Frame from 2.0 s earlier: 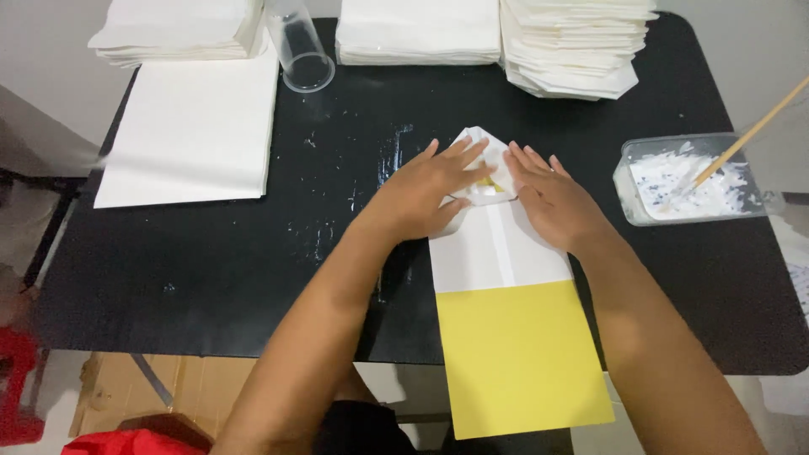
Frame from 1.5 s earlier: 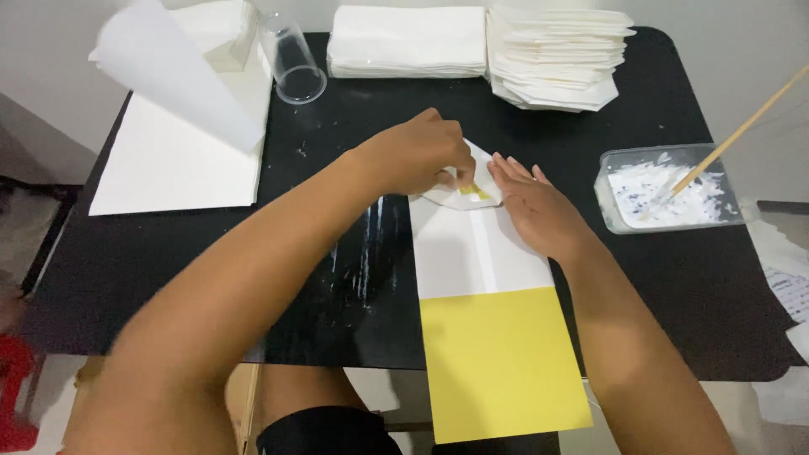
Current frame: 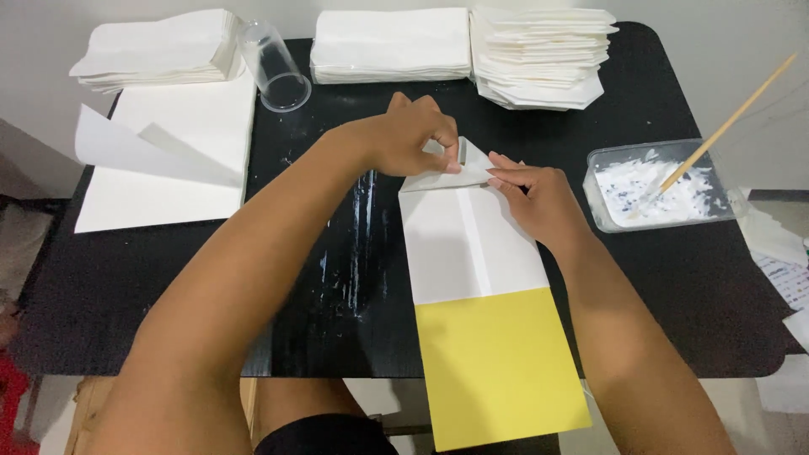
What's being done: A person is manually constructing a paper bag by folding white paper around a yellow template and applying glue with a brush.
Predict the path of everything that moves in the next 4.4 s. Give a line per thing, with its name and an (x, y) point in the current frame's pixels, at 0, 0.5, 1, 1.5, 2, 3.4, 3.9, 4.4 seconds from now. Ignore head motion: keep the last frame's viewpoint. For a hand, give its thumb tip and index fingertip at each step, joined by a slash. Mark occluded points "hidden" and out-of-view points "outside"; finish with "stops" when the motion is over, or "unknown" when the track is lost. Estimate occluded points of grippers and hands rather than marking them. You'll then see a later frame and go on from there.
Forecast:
left hand: (457, 169)/(451, 175) (439, 192)/(427, 163) (454, 221)/(453, 184) (475, 247)/(464, 203) (463, 186)/(466, 146) (488, 192)/(480, 146) (463, 286)/(481, 257) (442, 217)/(449, 208)
right hand: (494, 178)/(485, 168) (492, 183)/(480, 181) (482, 193)/(482, 168) (467, 213)/(479, 168) (460, 221)/(481, 168) (495, 176)/(481, 168) (492, 181)/(483, 170) (487, 221)/(468, 191)

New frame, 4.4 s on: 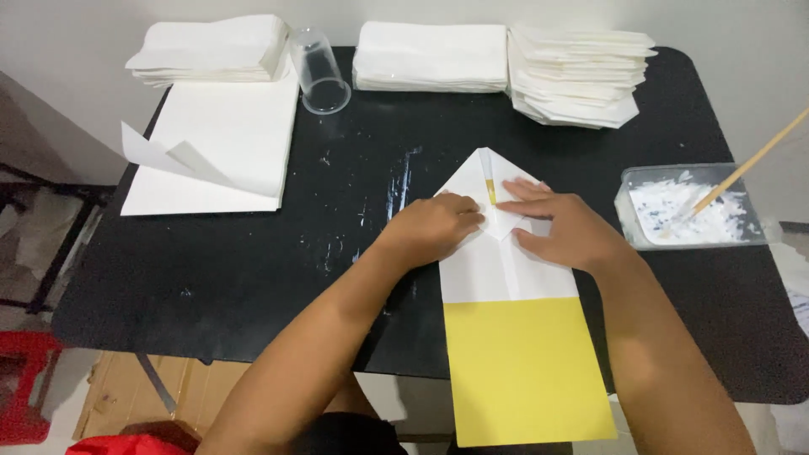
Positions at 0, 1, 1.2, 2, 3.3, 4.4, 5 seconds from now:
white paper bag around yellow template: (507, 268) (507, 273) (506, 271) (502, 282) (478, 286) (473, 291) (478, 284)
left hand: (471, 227)/(478, 218) (482, 233)/(489, 223) (482, 233)/(488, 219) (477, 229)/(480, 221) (462, 228)/(465, 226) (468, 223)/(449, 176) (465, 219)/(450, 165)
right hand: (517, 233)/(499, 203) (502, 241)/(496, 217) (501, 237)/(494, 226) (491, 227)/(489, 216) (492, 210)/(485, 198) (492, 224)/(513, 174) (490, 216)/(507, 154)

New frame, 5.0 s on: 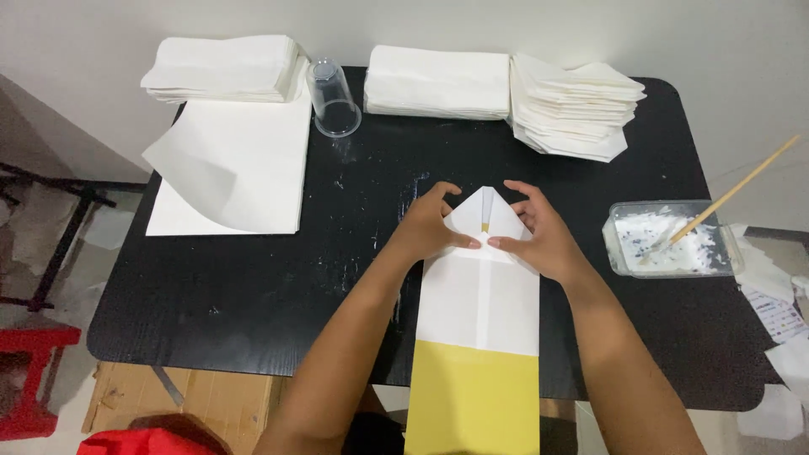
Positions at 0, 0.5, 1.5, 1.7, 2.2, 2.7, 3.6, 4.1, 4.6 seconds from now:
left hand: (471, 249)/(456, 196) (469, 221)/(462, 191) (459, 219)/(461, 198) (460, 223)/(462, 195) (485, 250)/(467, 196) (471, 236)/(475, 209) (474, 252)/(479, 219) (470, 236)/(478, 222) (471, 231)/(476, 222)
right hand: (492, 245)/(508, 186) (488, 243)/(501, 188) (489, 248)/(502, 191) (492, 237)/(496, 197) (501, 223)/(500, 204) (503, 222)/(498, 216) (500, 222)/(493, 220) stops

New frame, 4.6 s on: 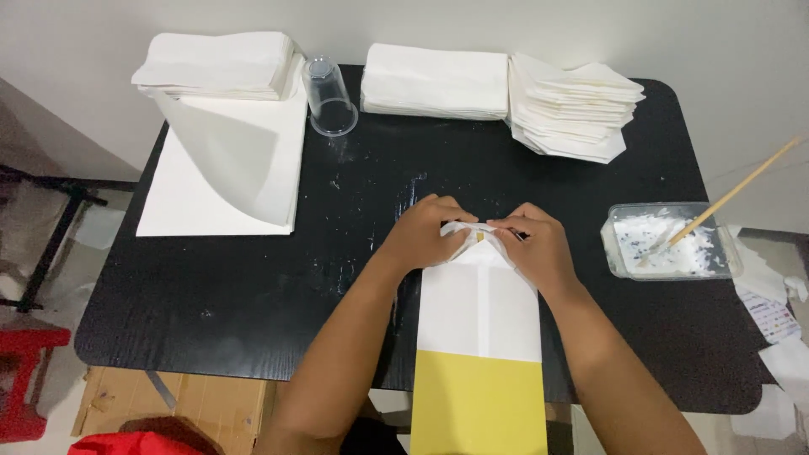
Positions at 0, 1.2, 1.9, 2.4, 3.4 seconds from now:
left hand: (470, 232)/(475, 223) (472, 258)/(479, 245) (468, 263)/(476, 245) (463, 263)/(470, 246) (482, 269)/(490, 256)
right hand: (497, 228)/(490, 224) (493, 261)/(484, 248) (490, 268)/(493, 238) (490, 268)/(492, 241) (704, 196)/(709, 210)

